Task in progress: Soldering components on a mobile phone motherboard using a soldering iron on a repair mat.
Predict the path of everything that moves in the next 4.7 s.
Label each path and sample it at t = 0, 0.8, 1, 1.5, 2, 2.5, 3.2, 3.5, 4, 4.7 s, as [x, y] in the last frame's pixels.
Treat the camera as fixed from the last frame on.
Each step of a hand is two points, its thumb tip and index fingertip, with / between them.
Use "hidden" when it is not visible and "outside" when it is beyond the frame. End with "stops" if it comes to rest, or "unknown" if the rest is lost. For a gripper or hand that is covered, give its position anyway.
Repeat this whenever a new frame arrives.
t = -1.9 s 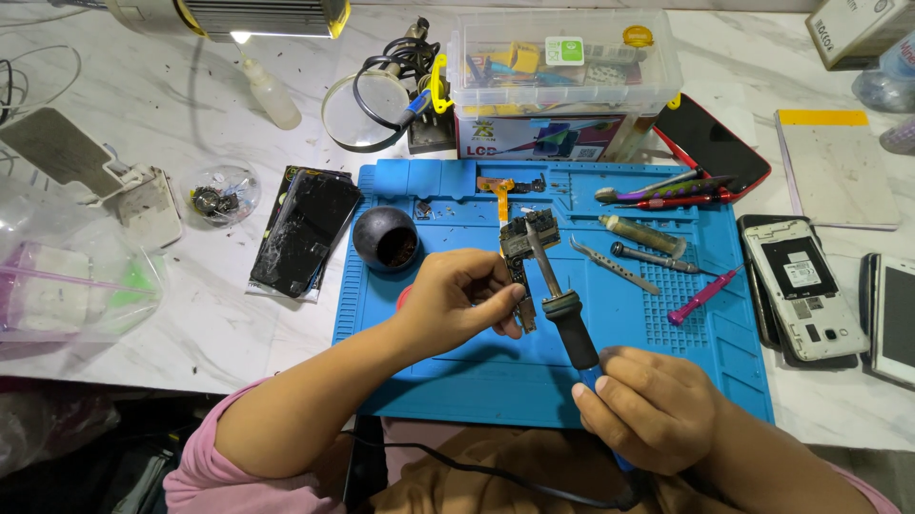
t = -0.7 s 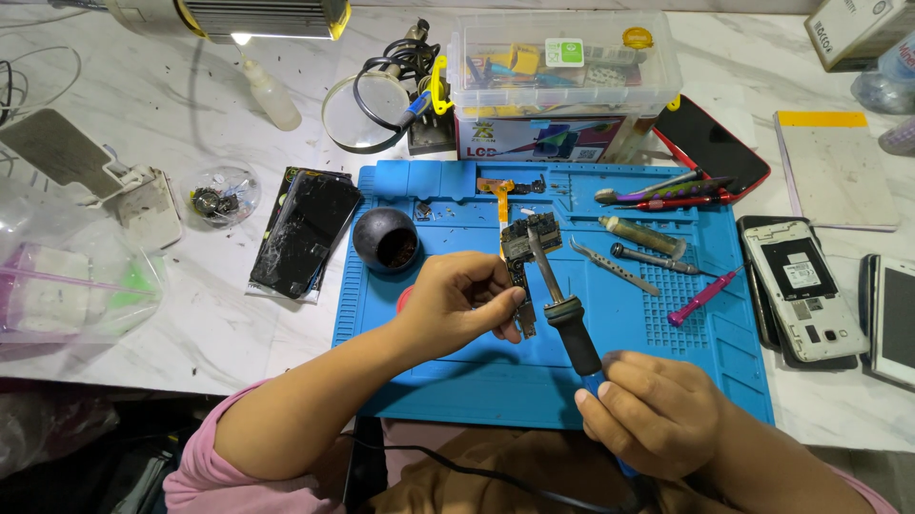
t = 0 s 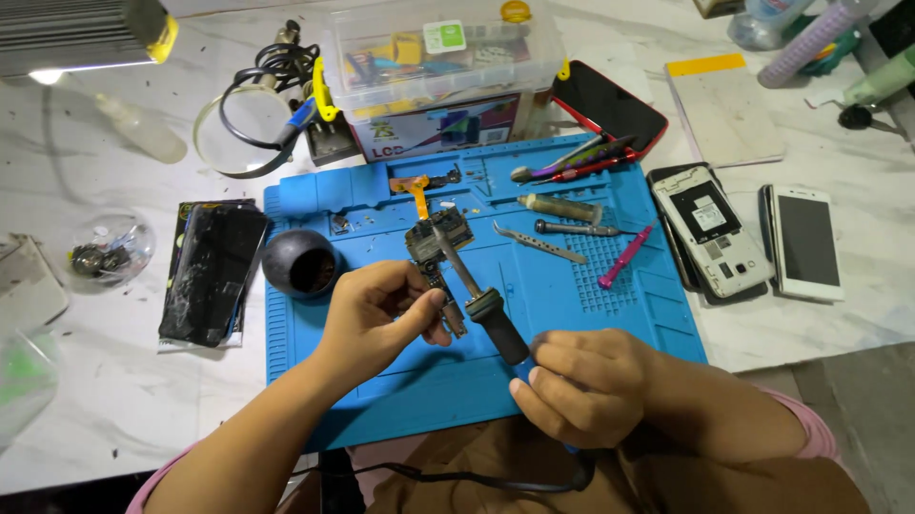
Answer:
blue and black soldering iron: [502, 331] [507, 334] [507, 331] [506, 331] [509, 330] [510, 328] [517, 292] [516, 278] [508, 305] [506, 309]
left hand: [445, 295]/[423, 315] [449, 294]/[425, 312] [448, 295]/[428, 313] [447, 294]/[425, 313] [447, 293]/[423, 311] [444, 291]/[419, 312] [433, 279]/[414, 299] [438, 282]/[425, 297] [435, 279]/[416, 301] [433, 277]/[414, 299]
right hand: [524, 386]/[519, 386] [526, 384]/[524, 389] [525, 381]/[524, 386] [524, 388]/[524, 388] [528, 395]/[525, 385] [529, 393]/[526, 383] [533, 342]/[520, 345] [528, 337]/[516, 335] [533, 361]/[516, 356] [526, 364]/[515, 358]

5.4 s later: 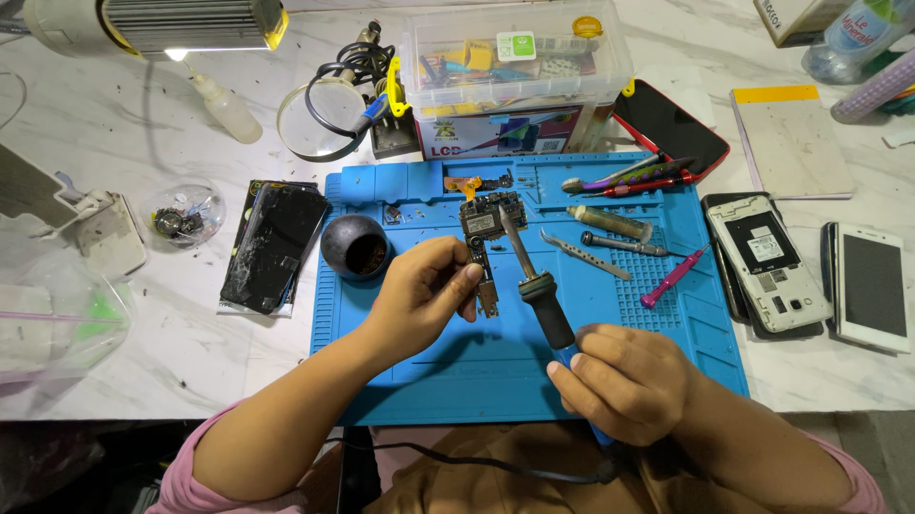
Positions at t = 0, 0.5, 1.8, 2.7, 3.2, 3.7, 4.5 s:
blue and black soldering iron: [550, 316] [554, 317] [558, 314] [590, 310] [631, 298] [671, 287] [565, 304]
L-shaped phone motherboard: [485, 240] [487, 241] [486, 241] [503, 255] [507, 279] [526, 272] [494, 239]
left hand: [478, 268]/[464, 287] [479, 270]/[463, 287] [479, 271]/[461, 289] [478, 283]/[469, 283] [475, 287]/[483, 308] [499, 292]/[498, 294] [489, 264]/[477, 282]
right hand: [565, 391]/[556, 365] [566, 387]/[559, 365] [568, 390]/[563, 365] [593, 367]/[589, 364] unknown

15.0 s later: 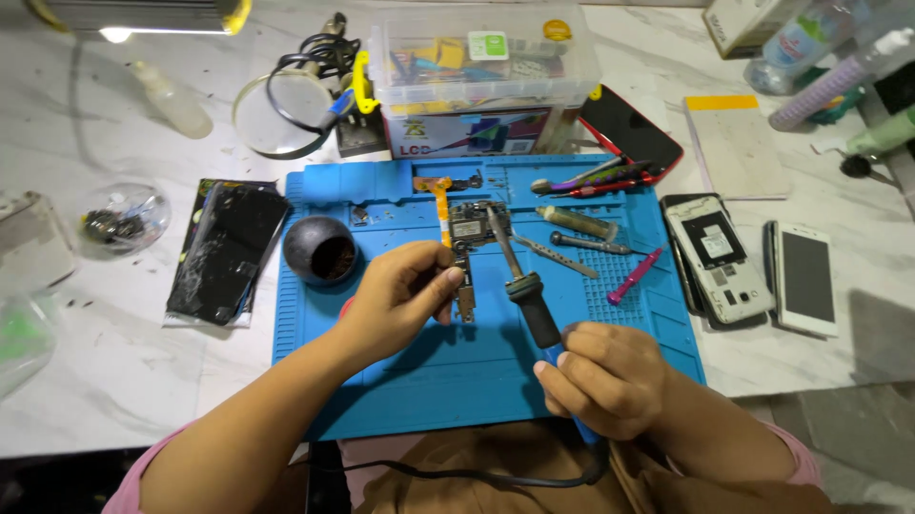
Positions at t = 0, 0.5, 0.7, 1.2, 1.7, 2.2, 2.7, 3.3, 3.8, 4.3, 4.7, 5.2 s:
blue and black soldering iron: [538, 316] [538, 315] [541, 316] [542, 315] [542, 316] [541, 317] [539, 321] [540, 306] [559, 242] [569, 221] [569, 210] [547, 213]
L-shaped phone motherboard: [469, 247] [461, 246] [460, 246] [460, 246] [460, 247] [459, 249] [458, 248] [458, 248] [446, 238] [481, 280] [488, 276] [478, 283]
left hand: [461, 272]/[447, 292] [457, 273]/[442, 295] [456, 273]/[442, 295] [456, 274]/[440, 295] [456, 276]/[441, 295] [455, 276]/[439, 294] [455, 277]/[439, 294] [456, 275]/[440, 297] [445, 270]/[434, 287] [471, 299]/[460, 304] [481, 323]/[470, 319] [585, 418]/[640, 425]
right hand: [549, 392]/[542, 364] [552, 366]/[546, 369] [559, 365]/[546, 367] [560, 363]/[546, 368] [558, 366]/[547, 368] [559, 369]/[546, 369] [559, 370]/[544, 374] [560, 367]/[545, 355] [572, 293]/[564, 284] [581, 262]/[570, 258] [571, 253]/[563, 249] [544, 243]/[539, 248]

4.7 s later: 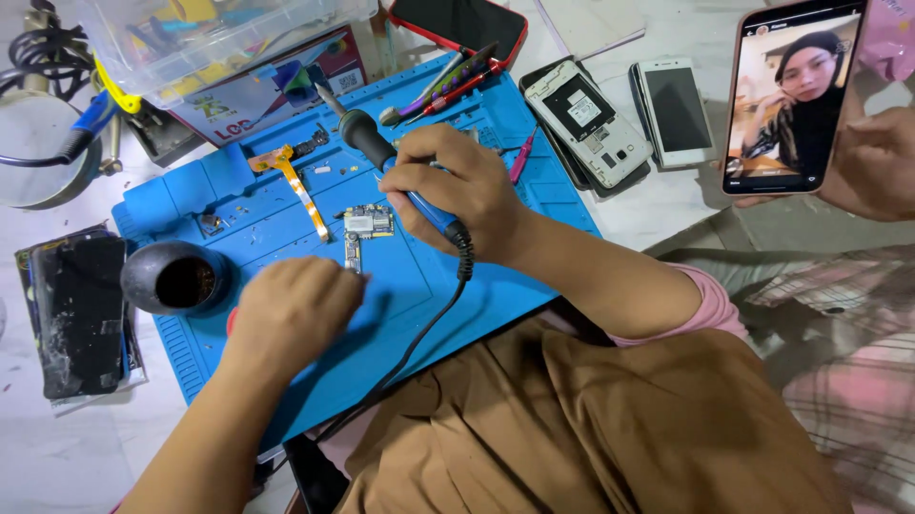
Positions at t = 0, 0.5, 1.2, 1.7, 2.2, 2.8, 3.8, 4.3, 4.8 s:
blue and black soldering iron: [373, 146] [330, 162] [311, 159] [334, 180] [355, 182] [402, 230] [415, 234] [442, 203] [434, 182]
L-shaped phone motherboard: [360, 236] [352, 247] [352, 247] [352, 247] [352, 247] [352, 247] [367, 227] [360, 236] [329, 225]
left hand: [364, 286]/[355, 286] [489, 336]/[536, 322] [495, 306]/[554, 312] [395, 271]/[391, 288] outside/[518, 478] outside/[458, 492] [357, 273]/[346, 251] [324, 259]/[328, 237] [304, 222]/[298, 216]
right hand: [394, 190]/[388, 188] [341, 196]/[345, 202] [321, 185]/[320, 185] [355, 219]/[350, 217] [378, 227]/[375, 223] [441, 284]/[432, 273] [445, 282]/[441, 273] [473, 254]/[468, 243] [484, 222]/[472, 210]

